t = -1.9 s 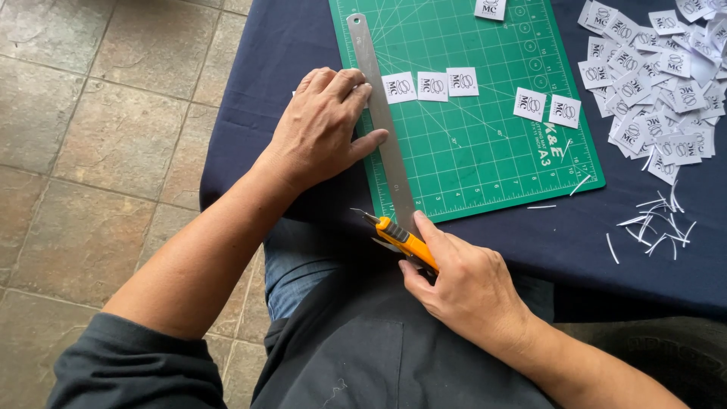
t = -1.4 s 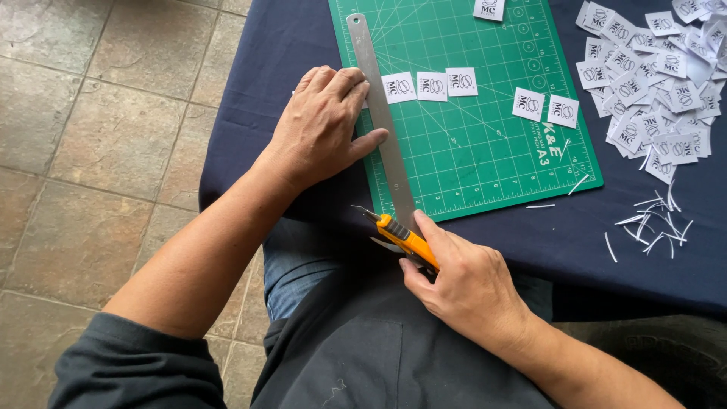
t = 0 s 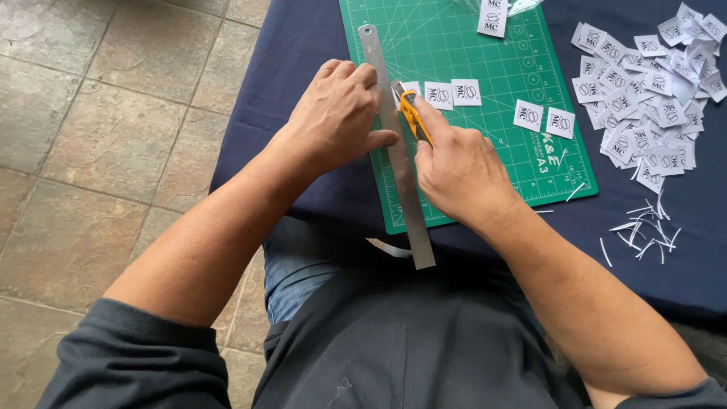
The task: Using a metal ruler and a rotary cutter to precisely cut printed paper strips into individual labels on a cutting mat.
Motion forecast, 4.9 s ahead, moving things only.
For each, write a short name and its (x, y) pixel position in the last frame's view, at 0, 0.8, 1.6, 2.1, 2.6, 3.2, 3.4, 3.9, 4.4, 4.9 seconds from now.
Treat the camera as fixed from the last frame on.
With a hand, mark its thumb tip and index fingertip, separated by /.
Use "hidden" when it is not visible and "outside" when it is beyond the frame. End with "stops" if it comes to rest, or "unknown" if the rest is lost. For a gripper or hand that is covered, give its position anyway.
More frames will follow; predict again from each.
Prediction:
steel ruler: (395, 148) (395, 148) (395, 148) (396, 142) (424, 128) (425, 122) (425, 123) (430, 128) (432, 121) (433, 147)
yellow utility knife: (415, 118) (419, 142) (559, 204) (415, 249) (482, 227) (491, 224) (488, 227) (482, 236) (498, 224) (464, 255)
short printed label strip: hidden hidden (346, 106) (343, 106) (373, 82) (371, 81) (372, 84) (399, 83) (402, 98) (406, 104)
white MC label: (409, 91) (409, 91) (513, 125) (507, 122) stops
white MC label: (438, 95) (438, 95) (510, 98) stops
white MC label: (466, 92) (466, 92) (541, 119) stops
left hand: (398, 143)/(369, 101) (397, 143)/(368, 104) (508, 168)/(517, 115) (338, 125)/(327, 87) (361, 90)/(337, 101) (360, 95)/(357, 69) (359, 97)/(356, 72) (389, 104)/(392, 93) (383, 111)/(384, 96) (428, 129)/(409, 70)
right hand: (426, 145)/(417, 97) (436, 177)/(422, 127) (550, 224)/(560, 201) (418, 261)/(429, 221) (482, 243)/(480, 211) (487, 240)/(488, 220) (482, 244)/(483, 221) (478, 249)/(481, 220) (493, 240)/(496, 211) (464, 263)/(478, 225)

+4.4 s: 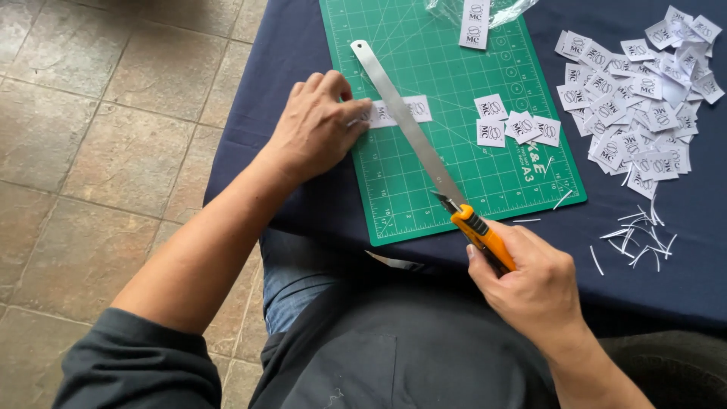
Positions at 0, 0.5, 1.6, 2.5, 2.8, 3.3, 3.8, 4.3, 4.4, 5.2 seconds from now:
steel ruler: (413, 134) (417, 159) (412, 154) (414, 162) (414, 163) (414, 161) (412, 160) (412, 160) (412, 160) (385, 155)
yellow utility knife: (480, 234) (448, 266) (445, 270) (478, 189) (437, 129) (428, 125) (432, 146) (459, 200) (449, 243) (413, 254)
short printed label strip: (384, 112) (389, 118) (386, 117) (391, 120) hidden hidden hidden (380, 117) (377, 117) (363, 124)
left hand: (367, 125)/(367, 110) (411, 141)/(391, 85) (411, 139)/(390, 77) (410, 143)/(388, 114) (414, 155)/(390, 121) (418, 166)/(394, 115) (420, 165)/(396, 113) (390, 150)/(379, 104) (384, 144)/(374, 108) (387, 149)/(368, 103)
right hand: (476, 249)/(478, 221) (449, 274)/(461, 235) (440, 278)/(452, 239) (482, 216)/(487, 167) (444, 156)/(437, 114) (438, 151)/(427, 109) (447, 177)/(433, 136) (465, 228)/(475, 194) (436, 268)/(459, 227) (413, 271)/(422, 227)

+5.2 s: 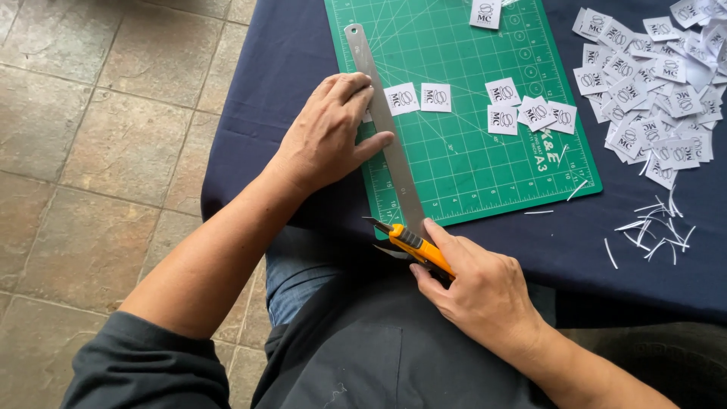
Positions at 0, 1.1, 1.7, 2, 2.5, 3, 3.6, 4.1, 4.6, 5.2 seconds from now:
steel ruler: (391, 144) (391, 144) (391, 147) (391, 147) (391, 147) (391, 147) (391, 147) (438, 146) outside outside
yellow utility knife: (420, 249) (420, 249) (434, 235) (427, 138) (407, 122) (404, 126) (433, 218) (529, 219) outside outside
short printed label strip: (368, 111) (368, 112) (368, 114) hidden hidden hidden (365, 108) (385, 102) (591, 80) hidden
white MC label: (502, 119) (502, 119) (502, 119) (502, 119) (502, 119) (502, 119) (502, 119) (502, 119) (550, 115) hidden
white MC label: (536, 112) (536, 112) (536, 112) (536, 112) (536, 112) (536, 112) (536, 112) (536, 112) (581, 122) hidden
left hand: (393, 139)/(373, 89) (393, 136)/(373, 87) (392, 138)/(373, 96) (392, 139)/(373, 115) (388, 133)/(371, 123) (388, 130)/(375, 119) (366, 128)/(359, 113) (386, 151)/(375, 106) (554, 141)/(557, 78) (610, 124)/(591, 56)
right hand: (419, 266)/(430, 221) (418, 265)/(430, 221) (429, 255)/(438, 213) (436, 167)/(429, 112) (419, 150)/(408, 107) (421, 162)/(408, 122) (430, 244)/(451, 210) (507, 246)/(510, 239) (688, 249)/(679, 254) (693, 242)/(684, 250)

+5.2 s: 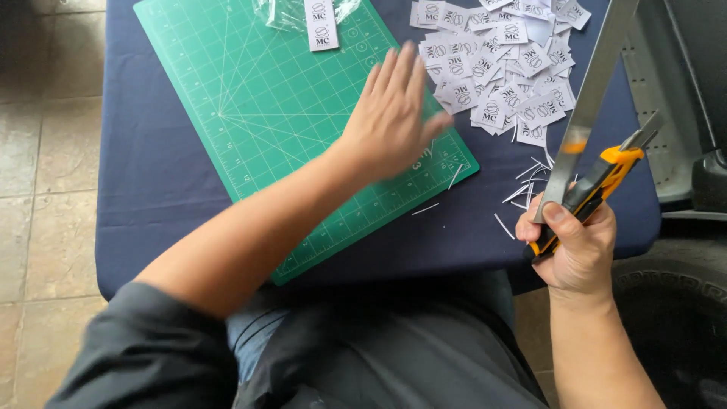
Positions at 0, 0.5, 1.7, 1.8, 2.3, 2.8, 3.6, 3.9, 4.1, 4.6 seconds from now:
steel ruler: (591, 97) (626, 89) (511, 70) (508, 70) (434, 111) (352, 162) (343, 169) stops
yellow utility knife: (593, 193) (618, 198) (535, 241) (534, 241) (494, 221) (415, 227) (390, 274) stops
long printed label strip: (320, 23) (320, 23) outside outside (298, 98) (256, 153) (197, 190) (210, 184) stops
left hand: (454, 113)/(420, 53) (517, 249)/(540, 180) (308, 24)/(309, 36) (309, 21)/(308, 34) (248, 199)/(263, 198) (167, 192)/(186, 158) (279, 199)/(256, 147) (334, 160)/(298, 100) (336, 166)/(300, 104) (338, 165)/(299, 102)
right hand: (548, 207)/(547, 214) (566, 215)/(566, 222) (495, 258)/(501, 251) (495, 257)/(499, 257) (460, 243)/(467, 235) (394, 270)/(403, 251) (389, 291)/(389, 237) (389, 294)/(390, 241) stops

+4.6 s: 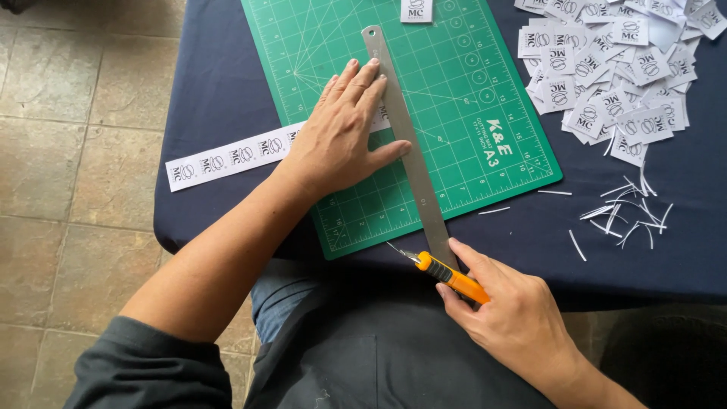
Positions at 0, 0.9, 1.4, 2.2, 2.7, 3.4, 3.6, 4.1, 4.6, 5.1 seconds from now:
yellow utility knife: (450, 276) (449, 277) (449, 276) (483, 196) (424, 125) (419, 122) (416, 124) (434, 157) (598, 170) (527, 218)
right hand: (445, 289)/(454, 243) (445, 288)/(454, 242) (446, 288)/(454, 242) (483, 227)/(488, 177) (439, 157)/(427, 105) (438, 151)/(419, 99) (439, 157)/(419, 106) (451, 189)/(439, 134) (599, 208)/(612, 134) (517, 254)/(548, 217)

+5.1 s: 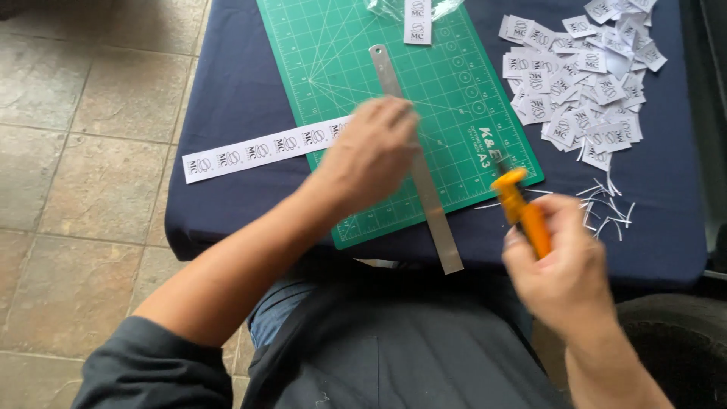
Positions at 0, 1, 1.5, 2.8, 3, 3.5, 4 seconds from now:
steel ruler: (416, 160) (385, 158) stops
yellow utility knife: (520, 208) (417, 260) (417, 261) (408, 143) (401, 137) (391, 132) (407, 166)
left hand: (412, 138)/(415, 133) (386, 159)/(366, 103) (386, 161)/(363, 97) (385, 162)/(364, 129) stops
right hand: (513, 239)/(537, 207) (411, 275)/(423, 230) (412, 275)/(423, 230) (418, 170)/(408, 122) (411, 164)/(399, 121) (410, 165)/(395, 121) (424, 197)/(410, 150)

